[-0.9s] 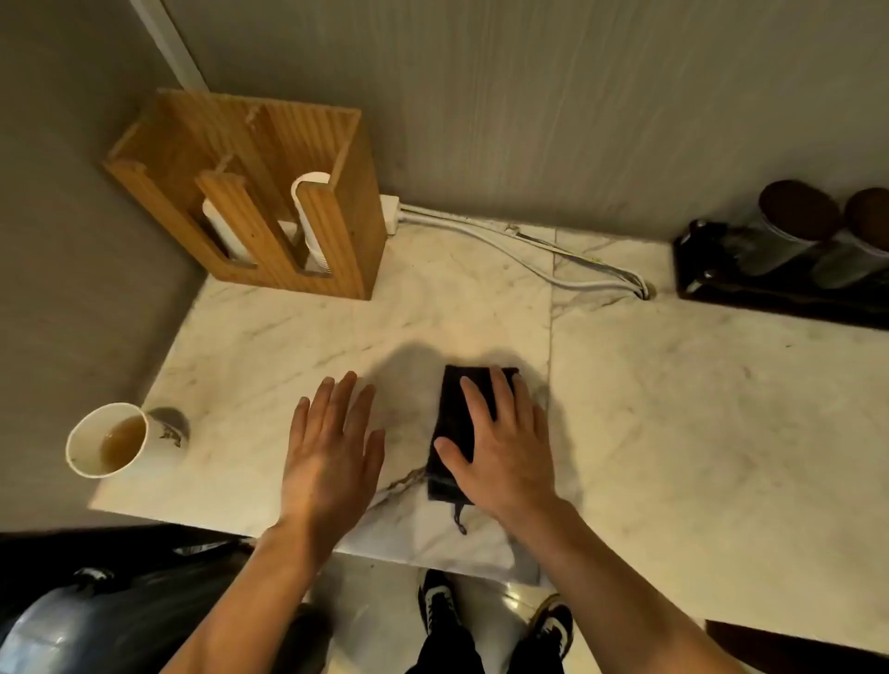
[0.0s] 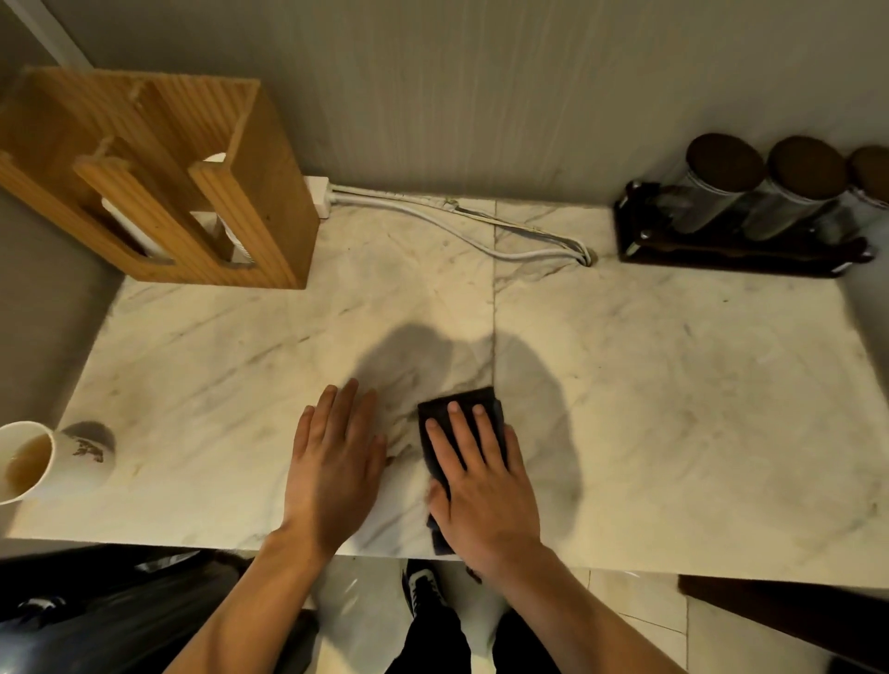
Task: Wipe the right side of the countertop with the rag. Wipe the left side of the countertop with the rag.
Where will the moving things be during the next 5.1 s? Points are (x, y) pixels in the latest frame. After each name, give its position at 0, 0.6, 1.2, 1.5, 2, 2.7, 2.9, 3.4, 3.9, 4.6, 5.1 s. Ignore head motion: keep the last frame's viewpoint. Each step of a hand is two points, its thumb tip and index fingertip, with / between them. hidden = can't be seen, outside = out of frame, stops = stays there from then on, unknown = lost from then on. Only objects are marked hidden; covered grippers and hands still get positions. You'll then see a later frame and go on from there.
dark folded rag: (463, 464) (528, 483) (529, 377) (545, 330) (613, 349) (673, 509) (677, 485) (667, 341) (747, 364) (789, 516) (877, 549)
left hand: (378, 434)/(362, 400) (436, 449)/(422, 408) (468, 431)/(452, 389) (470, 436)/(456, 389) (469, 438)/(453, 392) (474, 432)/(450, 387) (472, 434)/(451, 385) (472, 431)/(453, 384) (477, 432)/(457, 382) (481, 432)/(456, 384) (579, 461)/(552, 417)
right hand: (436, 482)/(436, 423) (518, 521)/(491, 465) (506, 378)/(501, 335) (519, 321)/(529, 283) (589, 342)/(610, 309) (647, 530)/(642, 467) (653, 498)/(645, 441) (642, 331)/(651, 293) (724, 348)/(757, 320) (755, 505)/(786, 459) (849, 549)/(846, 493)

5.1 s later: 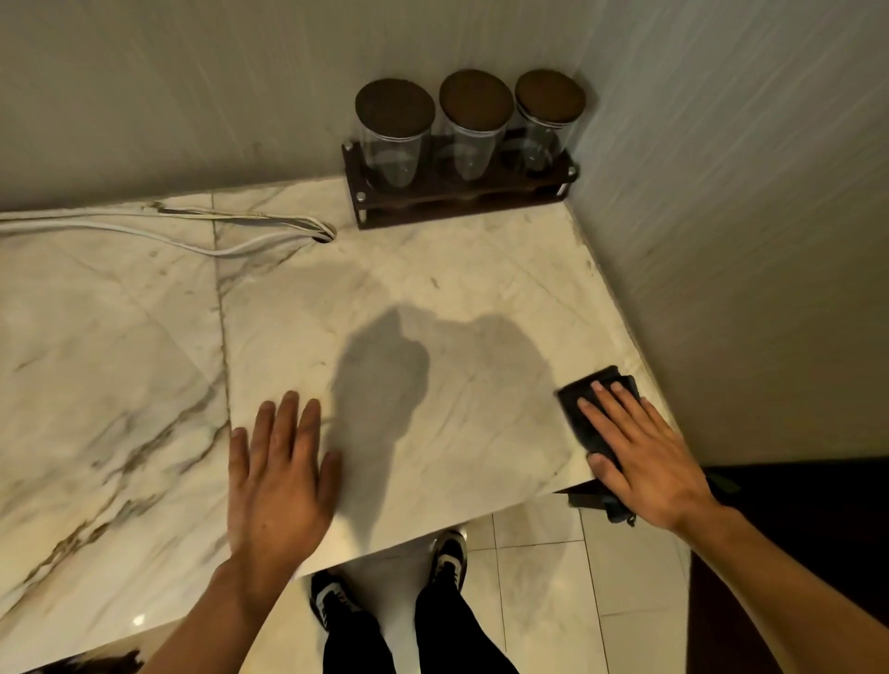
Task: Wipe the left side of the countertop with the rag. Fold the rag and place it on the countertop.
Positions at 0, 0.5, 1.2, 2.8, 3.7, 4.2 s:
dark folded rag: (611, 438) (550, 349) (585, 323) (372, 515) (159, 482) (168, 462)
left hand: (330, 451)/(308, 411) (332, 446)/(304, 411) (333, 450)/(309, 411) (250, 410)/(314, 447) (95, 544)/(106, 514) (127, 532)/(130, 533)
right hand: (590, 446)/(587, 396) (524, 347)/(520, 304) (580, 317)/(583, 279) (414, 466)/(339, 528) (203, 433)/(182, 411) (204, 390)/(181, 358)

